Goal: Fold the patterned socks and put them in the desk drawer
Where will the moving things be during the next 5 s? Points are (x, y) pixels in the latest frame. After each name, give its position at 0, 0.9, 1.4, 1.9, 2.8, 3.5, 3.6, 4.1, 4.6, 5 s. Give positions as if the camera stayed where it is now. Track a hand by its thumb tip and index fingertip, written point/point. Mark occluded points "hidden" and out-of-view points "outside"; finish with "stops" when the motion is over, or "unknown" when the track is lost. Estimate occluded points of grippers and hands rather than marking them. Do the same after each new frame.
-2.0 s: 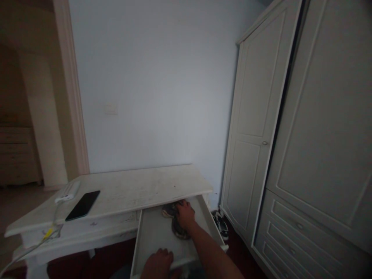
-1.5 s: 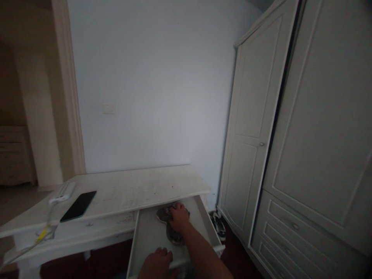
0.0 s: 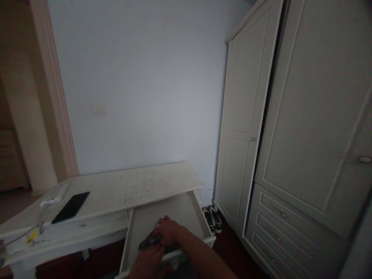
grey patterned sock cloth: (152, 242) (154, 244) (163, 221) (179, 218) (162, 241) (186, 228) (196, 224) (197, 208) (211, 223) (199, 217)
right hand: (156, 245)/(153, 240) (155, 243)/(150, 236) (166, 220)/(161, 214) (178, 205)/(178, 198) (152, 238)/(151, 214) (173, 268)/(180, 254) (175, 267)/(179, 252) (178, 262)/(180, 255) (174, 262)/(172, 238) (174, 265)/(177, 251)

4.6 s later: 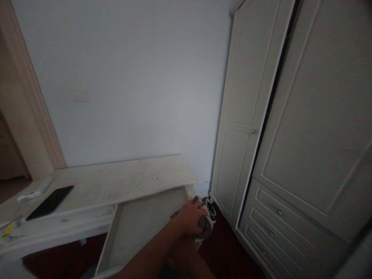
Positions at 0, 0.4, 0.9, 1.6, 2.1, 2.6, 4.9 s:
grey patterned sock cloth: (202, 220) (190, 213) (191, 205) (199, 217) (204, 224) (202, 230) hidden
left hand: (202, 233)/(206, 218) (184, 212)/(191, 200) (186, 201)/(190, 189) (194, 213)/(199, 200) (202, 232)/(203, 219) (197, 243)/(200, 225) unknown
right hand: (160, 259)/(160, 234) (159, 262)/(165, 247) (160, 261)/(165, 249) (161, 256)/(163, 241) (162, 257)/(163, 240) unknown

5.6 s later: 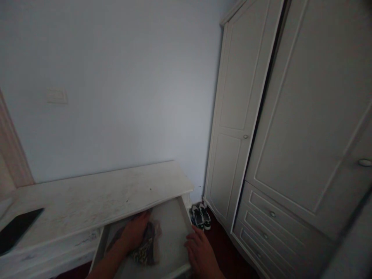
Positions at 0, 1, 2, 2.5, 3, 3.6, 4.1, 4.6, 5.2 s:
grey patterned sock cloth: (145, 243) hidden (131, 257) (149, 251) (164, 247) (121, 264) (120, 259) (99, 246) (107, 267)
right hand: (189, 248)/(182, 247) (190, 248)/(183, 247) outside/(123, 259) unknown

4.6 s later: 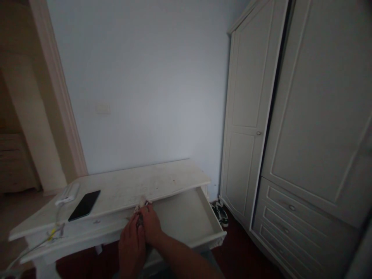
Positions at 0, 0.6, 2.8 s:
grey patterned sock cloth: (141, 220) (148, 236) (182, 245)
left hand: (140, 228)/(139, 217) (137, 229)/(136, 220) (147, 233)/(144, 229)
right hand: (138, 220)/(136, 215) (137, 238)/(137, 232) (195, 256)/(186, 241)

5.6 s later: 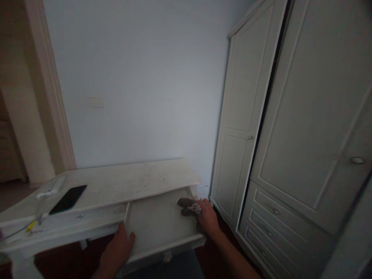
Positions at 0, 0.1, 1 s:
grey patterned sock cloth: (191, 208) (193, 203) (194, 198)
right hand: (197, 213)/(194, 204) (196, 206)/(195, 198) (192, 196)/(194, 190)

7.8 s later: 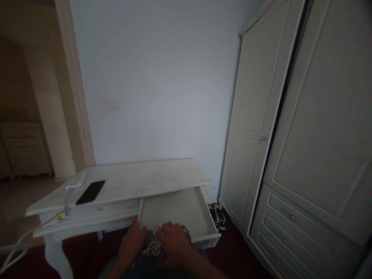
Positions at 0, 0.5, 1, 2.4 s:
grey patterned sock cloth: (156, 246) (155, 246) (154, 249) (149, 249)
right hand: (152, 268)/(156, 236) (152, 269)/(154, 234) (149, 275)/(149, 236) (149, 264)/(147, 236)

